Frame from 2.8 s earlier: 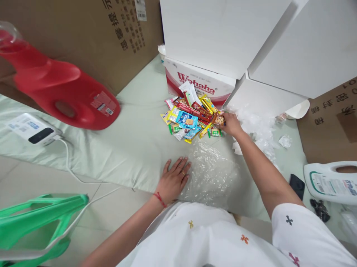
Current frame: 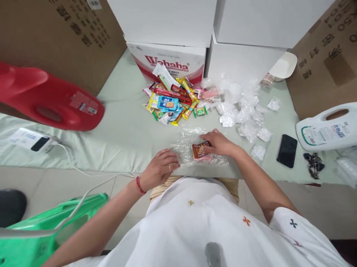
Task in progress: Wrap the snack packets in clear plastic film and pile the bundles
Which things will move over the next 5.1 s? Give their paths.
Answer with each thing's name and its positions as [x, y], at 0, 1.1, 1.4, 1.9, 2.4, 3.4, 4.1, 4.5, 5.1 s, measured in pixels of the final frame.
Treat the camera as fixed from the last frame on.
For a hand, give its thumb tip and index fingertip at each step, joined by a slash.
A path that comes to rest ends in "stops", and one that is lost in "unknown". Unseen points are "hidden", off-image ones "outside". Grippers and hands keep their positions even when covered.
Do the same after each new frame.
brown and pink snack packets: [201, 151] [202, 150] [202, 150] [206, 153] [201, 155] [206, 153] [205, 152] [201, 149] [211, 147]
clear plastic film sheet: [200, 148] [201, 146] [196, 144] [199, 147] [195, 151] [210, 158] [205, 152] [201, 149] [212, 147]
left hand: [174, 168]/[181, 169] [181, 143]/[181, 144] [178, 135]/[177, 130] [201, 150]/[205, 152] [199, 148]/[195, 142] [202, 153]/[204, 154] [200, 157]/[206, 155] [205, 154]/[196, 144] [216, 161]/[220, 162]
right hand: [202, 150]/[198, 139] [220, 149]/[221, 154] [219, 148]/[220, 154] [208, 136]/[209, 130] [204, 160]/[197, 150] [226, 169]/[216, 161] [207, 148]/[205, 148] [205, 149]/[205, 149] [225, 149]/[217, 153]

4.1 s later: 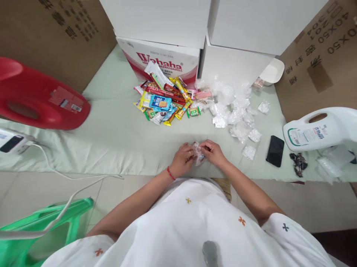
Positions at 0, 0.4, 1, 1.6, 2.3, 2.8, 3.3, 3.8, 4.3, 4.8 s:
brown and pink snack packets: [197, 153] [194, 150] [204, 148] [264, 100] [255, 91] [255, 85] stops
clear plastic film sheet: [197, 153] [194, 150] [204, 147] [264, 99] [255, 91] [255, 85] stops
clear plastic film sheet: [264, 107] [264, 107] [264, 107] [264, 107] [264, 107] [263, 103] [218, 122] [194, 137] [194, 140] [195, 140]
left hand: [193, 158]/[199, 155] [198, 154]/[189, 144] [208, 161]/[212, 162] [184, 154]/[190, 153] [180, 152]/[186, 152] [180, 153]/[186, 152] [189, 137]/[194, 139] [198, 143]/[197, 145] [192, 139]/[190, 145] [178, 133]/[184, 143]
right hand: [199, 148]/[198, 149] [198, 150]/[198, 150] [217, 149]/[210, 154] [265, 98]/[267, 101] [253, 102]/[252, 102] [263, 103]/[265, 101] [223, 122]/[222, 119] [198, 139]/[198, 140] [206, 139]/[203, 139] [206, 133]/[205, 137]

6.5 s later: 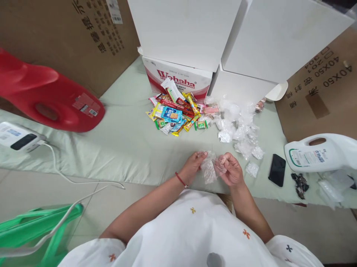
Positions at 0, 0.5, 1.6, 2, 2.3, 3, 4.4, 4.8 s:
clear plastic film sheet: [209, 168] [211, 161] [202, 155] [208, 161] [207, 163] [200, 161] [196, 159] [194, 154]
left hand: [208, 151]/[206, 157] [202, 150]/[196, 156] [201, 159]/[194, 163] [189, 170]/[184, 170] [185, 167]/[179, 169] [178, 179]/[173, 182] [185, 153]/[182, 162] [164, 144]/[165, 154]
right hand: [225, 162]/[222, 164] [227, 151]/[222, 149] [215, 159]/[216, 161] [232, 160]/[233, 162] [227, 160]/[227, 161] [211, 149]/[210, 152] [204, 159]/[205, 163] [222, 164]/[223, 167]

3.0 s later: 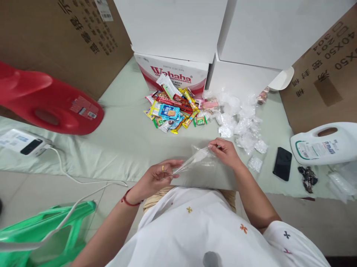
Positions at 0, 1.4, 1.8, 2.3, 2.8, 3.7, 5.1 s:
clear plastic film sheet: [198, 158] [196, 157] [193, 151] [199, 154] [192, 161] [198, 158] [198, 158]
left hand: [175, 177]/[171, 181] [183, 150]/[180, 160] [161, 142]/[163, 152] [196, 159]/[191, 167] [164, 169]/[156, 175] [190, 156]/[194, 146] [192, 160]/[193, 146]
right hand: [209, 146]/[208, 149] [203, 156]/[205, 160] [221, 160]/[223, 163] [217, 163]/[220, 167] [222, 161]/[223, 161] [222, 170]/[216, 169] [214, 162]/[211, 153]

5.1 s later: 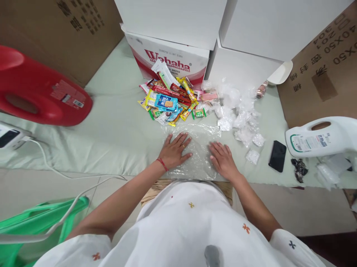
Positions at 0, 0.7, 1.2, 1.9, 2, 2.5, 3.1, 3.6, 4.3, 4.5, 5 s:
green cracker packet: [199, 113] [199, 113] [202, 120] [197, 155] stops
blue biscuit packet: [166, 103] [166, 103] [166, 103] [166, 103] [168, 106] [171, 110] stops
pink snack packet: [209, 96] [209, 96] [209, 96] [209, 96] [209, 96] [209, 96] [207, 97] [212, 99] [207, 113] stops
small light green candy packet: hidden hidden hidden hidden hidden hidden hidden [207, 91] [211, 93] [215, 96] hidden
left hand: [191, 153]/[192, 139] [177, 151]/[179, 137] [180, 155]/[179, 138] [181, 155]/[179, 138] [181, 155]/[179, 138] [180, 154]/[179, 138] stops
right hand: [213, 155]/[210, 146] [219, 156]/[213, 155] [201, 124]/[201, 118] [180, 115]/[174, 111] [178, 119]/[174, 118] [211, 115]/[211, 105] [211, 97]/[209, 95] [217, 102]/[213, 92] [218, 99]/[214, 89] [220, 105]/[220, 96] [225, 103]/[225, 94]

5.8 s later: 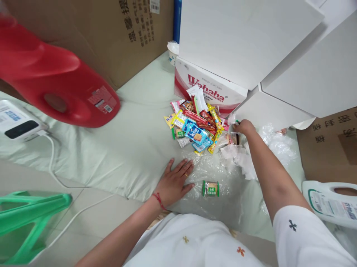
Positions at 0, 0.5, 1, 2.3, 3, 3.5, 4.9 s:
clear plastic film sheet: [212, 185] [212, 185] [212, 185] [212, 185] [214, 191] [217, 183] [217, 178]
green cracker packet: [237, 122] [225, 183] [212, 185] [213, 189] [213, 189] [213, 189] hidden
white and blue cracker packet: [233, 139] [233, 139] [233, 139] [214, 187] [217, 191] [217, 191] [220, 186]
crumpled plastic film wad: hidden hidden hidden [271, 214] [271, 214] [254, 203] [257, 163]
left hand: [194, 184]/[196, 167] [194, 184]/[196, 166] [193, 184]/[197, 166] [179, 215]/[191, 215] [186, 216]/[193, 218] [192, 203]/[195, 203] [217, 190]/[222, 185]
right hand: [233, 129]/[238, 128] [229, 190]/[218, 177] [217, 189]/[215, 169] [227, 190]/[224, 191] [230, 238]/[228, 219] [243, 187]/[236, 181] [244, 159]/[248, 152]

